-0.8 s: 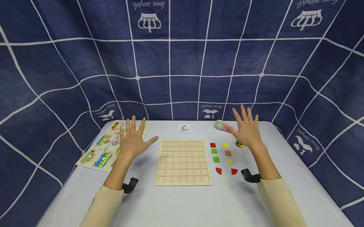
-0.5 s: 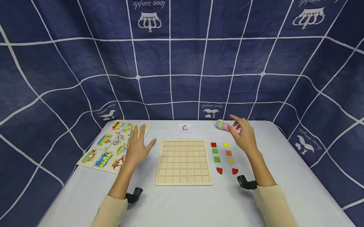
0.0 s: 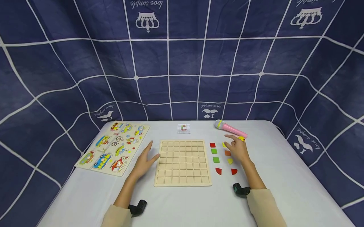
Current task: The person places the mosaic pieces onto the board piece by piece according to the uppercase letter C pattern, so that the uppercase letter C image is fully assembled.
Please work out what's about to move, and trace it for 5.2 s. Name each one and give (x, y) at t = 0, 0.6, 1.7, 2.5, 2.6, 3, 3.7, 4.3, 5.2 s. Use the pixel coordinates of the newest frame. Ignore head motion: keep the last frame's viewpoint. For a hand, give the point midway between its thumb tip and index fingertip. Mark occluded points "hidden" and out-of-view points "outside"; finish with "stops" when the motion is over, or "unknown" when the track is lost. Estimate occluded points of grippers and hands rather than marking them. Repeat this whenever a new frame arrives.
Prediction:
yellow quarter-circle tile: (224, 145) (224, 145) (224, 145) (204, 135) (199, 135) (189, 144) (189, 148) stops
left hand: (152, 149) (158, 160) (158, 161) stops
right hand: (224, 140) (225, 146) (224, 146) (202, 136) (197, 136) (187, 145) (186, 149) (185, 150) (213, 143)

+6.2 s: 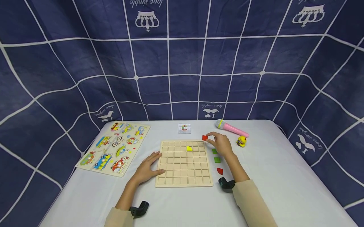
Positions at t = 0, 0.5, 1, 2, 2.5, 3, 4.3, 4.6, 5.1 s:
red square tile: (205, 137) (184, 142) (183, 148) stops
right hand: (205, 139) (184, 143) (182, 149) (219, 154) (230, 163) (230, 164) (228, 164) (232, 162) (229, 160)

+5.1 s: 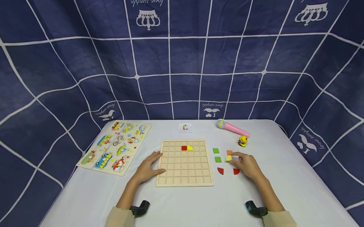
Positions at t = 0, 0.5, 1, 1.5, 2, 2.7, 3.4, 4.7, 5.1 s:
yellow quarter-circle tile: (229, 158) (206, 150) (182, 143) (179, 148) stops
green square tile: (216, 151) (216, 151) (216, 151) (216, 151) (216, 151) (216, 151) (216, 151) (179, 149) (178, 153)
right hand: (230, 160) (206, 152) (181, 144) (176, 149) (177, 149) (210, 146) (216, 153) (178, 151) (176, 155)

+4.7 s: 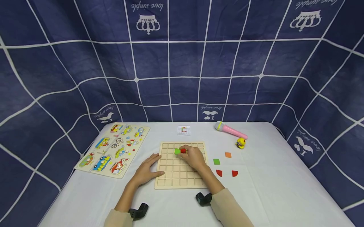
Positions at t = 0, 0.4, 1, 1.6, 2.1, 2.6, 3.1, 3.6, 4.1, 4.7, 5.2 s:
green square tile: (217, 161) (217, 161) (217, 161) (217, 161) (217, 161) (216, 161) (205, 154) (183, 155) (176, 161) stops
right hand: (177, 153) (175, 157) (177, 157) (203, 155) (217, 162) (218, 163) (205, 156) (184, 157) (176, 162) (179, 162) (199, 163)

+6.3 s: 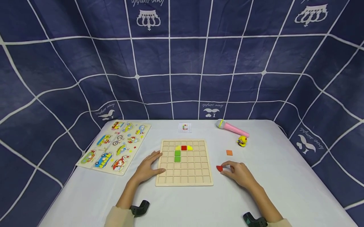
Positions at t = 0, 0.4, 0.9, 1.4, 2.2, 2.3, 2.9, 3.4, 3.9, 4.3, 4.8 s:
red quarter-circle tile: (220, 168) (206, 163) (184, 166) (177, 164) stops
orange square tile: (229, 153) (229, 153) (229, 153) (229, 153) (229, 153) (229, 153) (229, 153) (229, 153) (224, 153) (201, 158) (185, 165)
right hand: (220, 172) (205, 167) (183, 169) (176, 167) (186, 163) (192, 161) (223, 153) (229, 155) (223, 155) (200, 160) (183, 167)

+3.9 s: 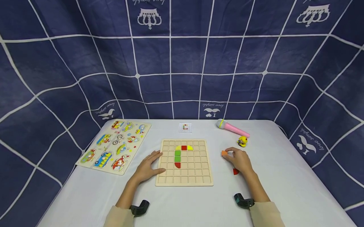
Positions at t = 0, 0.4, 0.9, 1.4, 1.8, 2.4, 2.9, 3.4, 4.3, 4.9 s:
orange square tile: (224, 153) (201, 158) (185, 165) stops
red quarter-circle tile: (235, 172) (235, 172) (235, 172) (235, 172) (235, 172) (235, 172) (235, 172) (234, 171) (195, 161) (191, 164)
right hand: (223, 155) (200, 160) (183, 167) (182, 168) (182, 168) (213, 166) (234, 174) (232, 174) (192, 164) (187, 167)

